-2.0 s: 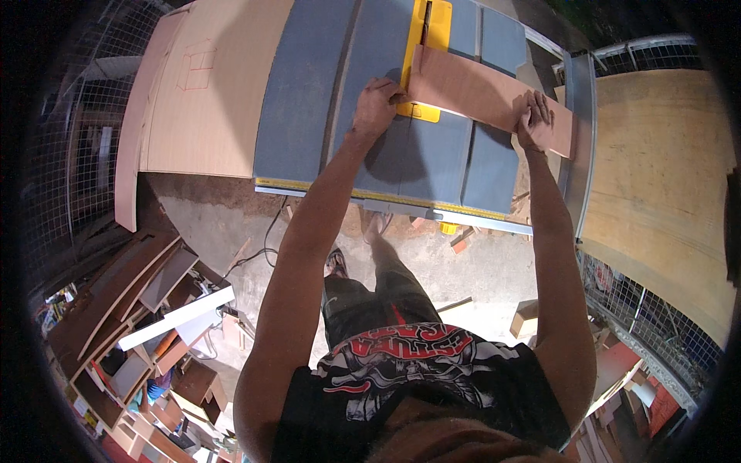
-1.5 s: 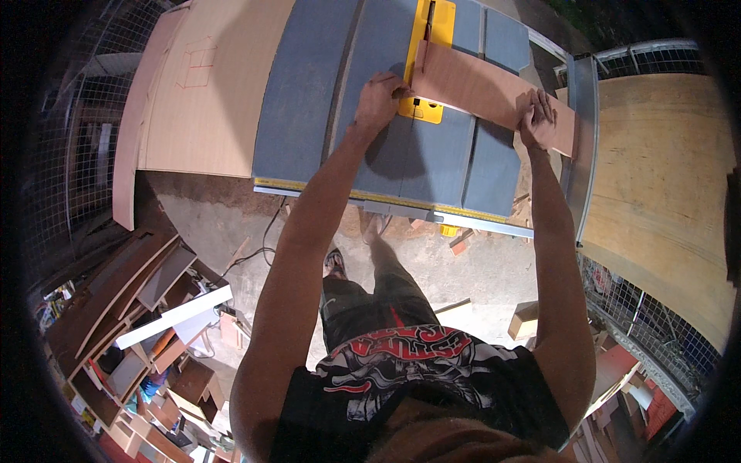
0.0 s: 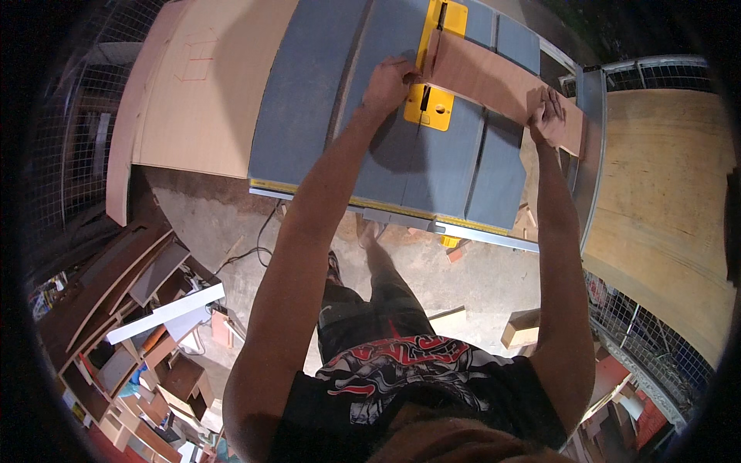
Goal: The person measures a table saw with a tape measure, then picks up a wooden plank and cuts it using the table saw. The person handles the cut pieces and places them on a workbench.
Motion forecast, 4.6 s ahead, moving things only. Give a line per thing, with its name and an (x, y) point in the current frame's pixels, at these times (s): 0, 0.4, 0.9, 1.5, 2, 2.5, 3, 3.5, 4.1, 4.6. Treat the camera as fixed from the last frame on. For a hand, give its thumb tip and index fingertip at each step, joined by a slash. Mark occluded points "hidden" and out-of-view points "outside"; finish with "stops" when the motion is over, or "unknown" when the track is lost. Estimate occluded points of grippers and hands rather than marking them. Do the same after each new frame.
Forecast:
reddish plywood plank: (506, 89) (510, 85) (511, 77) (512, 63) (514, 53) (517, 44) (515, 35) (512, 27) outside outside
long reddish plywood plank: (133, 104) (133, 104) (133, 104) (133, 104) (133, 104) (133, 104) (133, 104) (133, 104) (133, 104) (137, 121)
left hand: (415, 77)/(415, 72) (417, 73)/(418, 67) (376, 72)/(374, 69) (350, 87)/(349, 83) (350, 90)/(349, 86) (349, 90)/(349, 86) (322, 153)/(319, 156) (316, 257)/(316, 262) (280, 293)/(283, 295) (125, 222)/(134, 210)
right hand: (541, 103)/(545, 88) (542, 100)/(546, 85) (542, 91)/(545, 79) (542, 78)/(545, 65) (543, 66)/(546, 56) (544, 54)/(546, 45) (536, 44)/(544, 36) (536, 57)/(540, 33) outside outside

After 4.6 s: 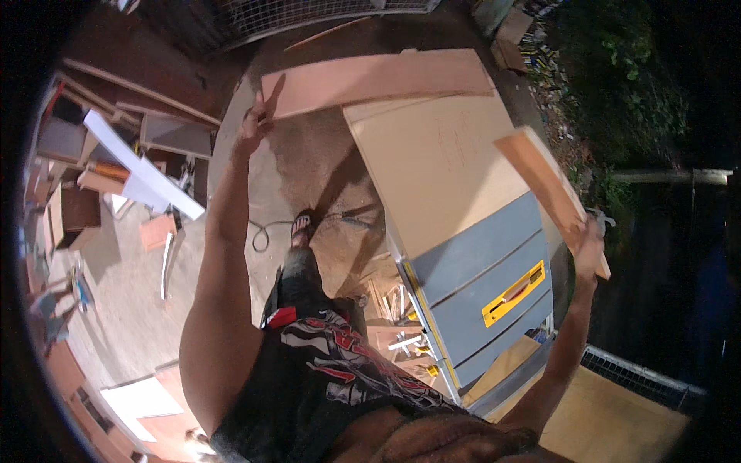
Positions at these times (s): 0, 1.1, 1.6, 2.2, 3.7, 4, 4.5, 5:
reddish plywood plank: (553, 197) (422, 87) stops
long reddish plywood plank: (370, 81) (356, 171) (371, 175) (423, 229) (416, 429) (401, 369) (420, 334) (451, 328)
left hand: (256, 107)/(264, 106) (255, 221)/(251, 202) (245, 208)/(245, 191) (268, 177)/(290, 182) outside/(496, 459) (470, 388)/(493, 373) (403, 245)/(406, 227) (430, 248)/(433, 230)
right hand: (585, 227)/(587, 217) (437, 118)/(444, 113) (450, 180)/(446, 183) (455, 324)/(474, 311) (337, 408)/(340, 400) (326, 414)/(331, 408) (433, 414)/(431, 411) (467, 392)/(462, 389)

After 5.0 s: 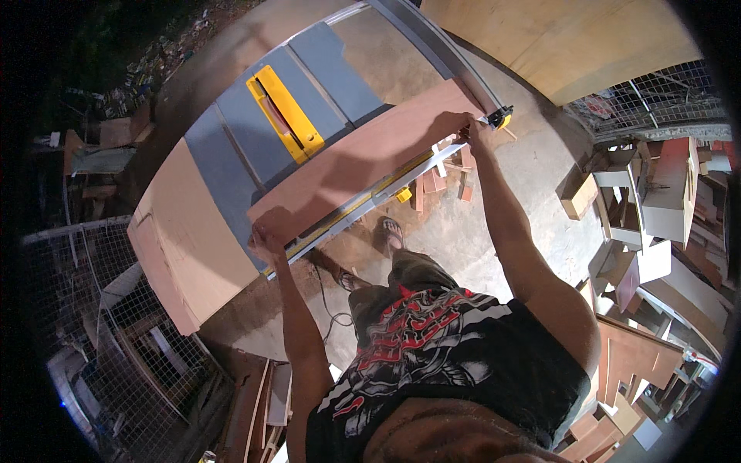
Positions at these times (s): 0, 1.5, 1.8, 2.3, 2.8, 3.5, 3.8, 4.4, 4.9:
long reddish plywood plank: (368, 156) (352, 163) (345, 160) (338, 155) (333, 149) (327, 137) (328, 132) (326, 126) (318, 123)
left hand: (266, 229)/(253, 226) (289, 240)/(270, 226) (287, 237)/(268, 223) (284, 229)/(266, 218) (281, 222)/(263, 211) (273, 211)/(256, 200) (267, 211)/(252, 199) (263, 207)/(248, 194) (262, 201)/(245, 186)
right hand: (467, 114)/(464, 119) (388, 137)/(376, 119) (384, 131)/(373, 115) (381, 124)/(370, 109) (377, 116)/(366, 101) (368, 106)/(358, 92) (363, 106)/(353, 91) (361, 99)/(352, 85) (359, 94)/(349, 81)

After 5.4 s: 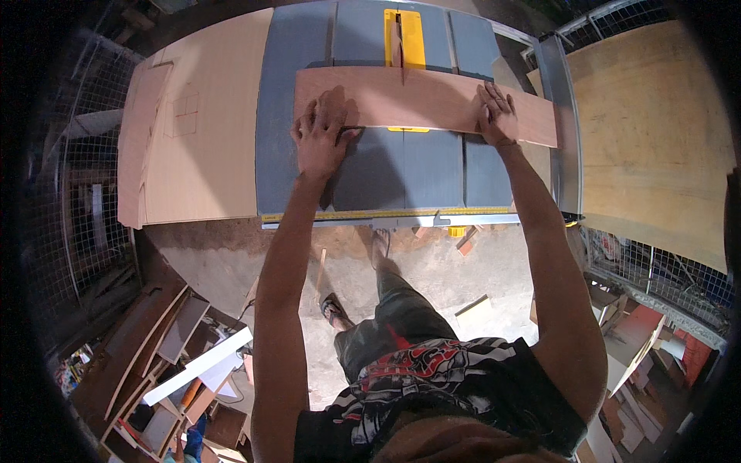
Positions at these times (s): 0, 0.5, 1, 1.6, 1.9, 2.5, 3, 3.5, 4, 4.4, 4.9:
long reddish plywood plank: (428, 100) (427, 94) (426, 87) (423, 78) (424, 72) (472, 64) (470, 52) (466, 34) (464, 26) stops
short rectangular plywood offcut: hidden hidden hidden hidden hidden (350, 66) (349, 68) (350, 68) (347, 69) (312, 71) (312, 71)
left hand: (349, 132)/(342, 108) (352, 120)/(350, 97) (351, 112)/(352, 91) (354, 102)/(356, 82) (354, 97)/(358, 73) (357, 90)/(362, 72) (354, 92)/(361, 71) (352, 93)/(360, 71) (346, 95)/(352, 74) (287, 148)/(273, 124) (315, 210)/(322, 201)

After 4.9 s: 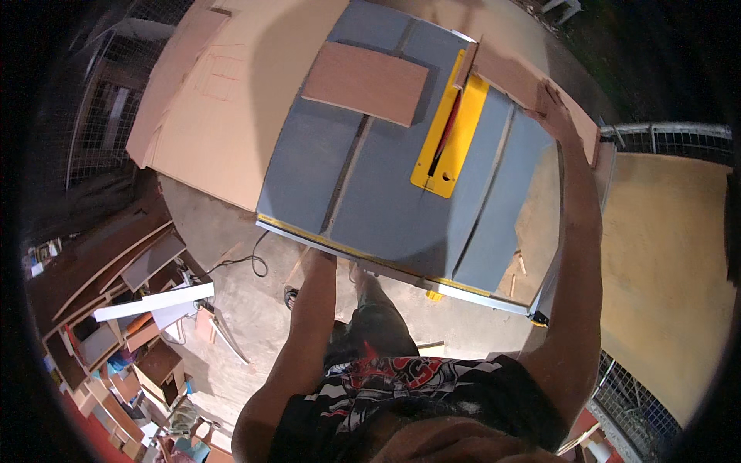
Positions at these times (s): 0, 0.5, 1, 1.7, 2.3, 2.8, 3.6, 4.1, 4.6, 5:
long reddish plywood plank: (537, 96) (535, 93) (538, 97) (592, 79) (239, 192) (171, 349) (190, 393) (203, 416) (198, 423) (185, 415)
left hand: (315, 210)/(325, 203) (295, 228)/(305, 221) (288, 295)/(289, 297) (287, 282)/(289, 281) (208, 343)/(184, 310) (168, 377)/(170, 371) (197, 402)/(189, 402) (207, 422)/(201, 421) (205, 430)/(198, 427) (190, 423)/(189, 422)
right hand: (527, 112)/(541, 81) (545, 144)/(544, 92) (565, 136)/(556, 102) (621, 106)/(623, 99) (348, 270)/(351, 240) (169, 325)/(172, 307) (152, 358)/(160, 356) (165, 386)/(171, 380) (166, 396)/(172, 392) (157, 387)/(162, 385)

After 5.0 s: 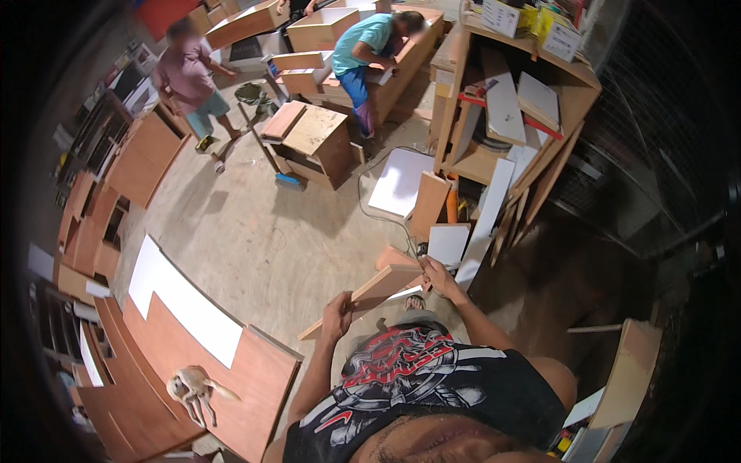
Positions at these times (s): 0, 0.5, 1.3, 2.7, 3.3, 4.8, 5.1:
long reddish plywood plank: (368, 295) (388, 262) (396, 263) (394, 275) (399, 269) (462, 322) (505, 321)
left hand: (357, 304)/(352, 296) (375, 272)/(374, 261) (374, 276)/(379, 264) (383, 283)/(385, 267) (383, 280)/(387, 265) (457, 312)/(456, 310) (497, 321)/(500, 306)
right hand: (424, 261)/(425, 272) (446, 229)/(445, 241) (448, 239)/(446, 252) (447, 246)/(445, 254) (453, 240)/(449, 252) (519, 318)/(519, 314) (610, 353)/(611, 356)

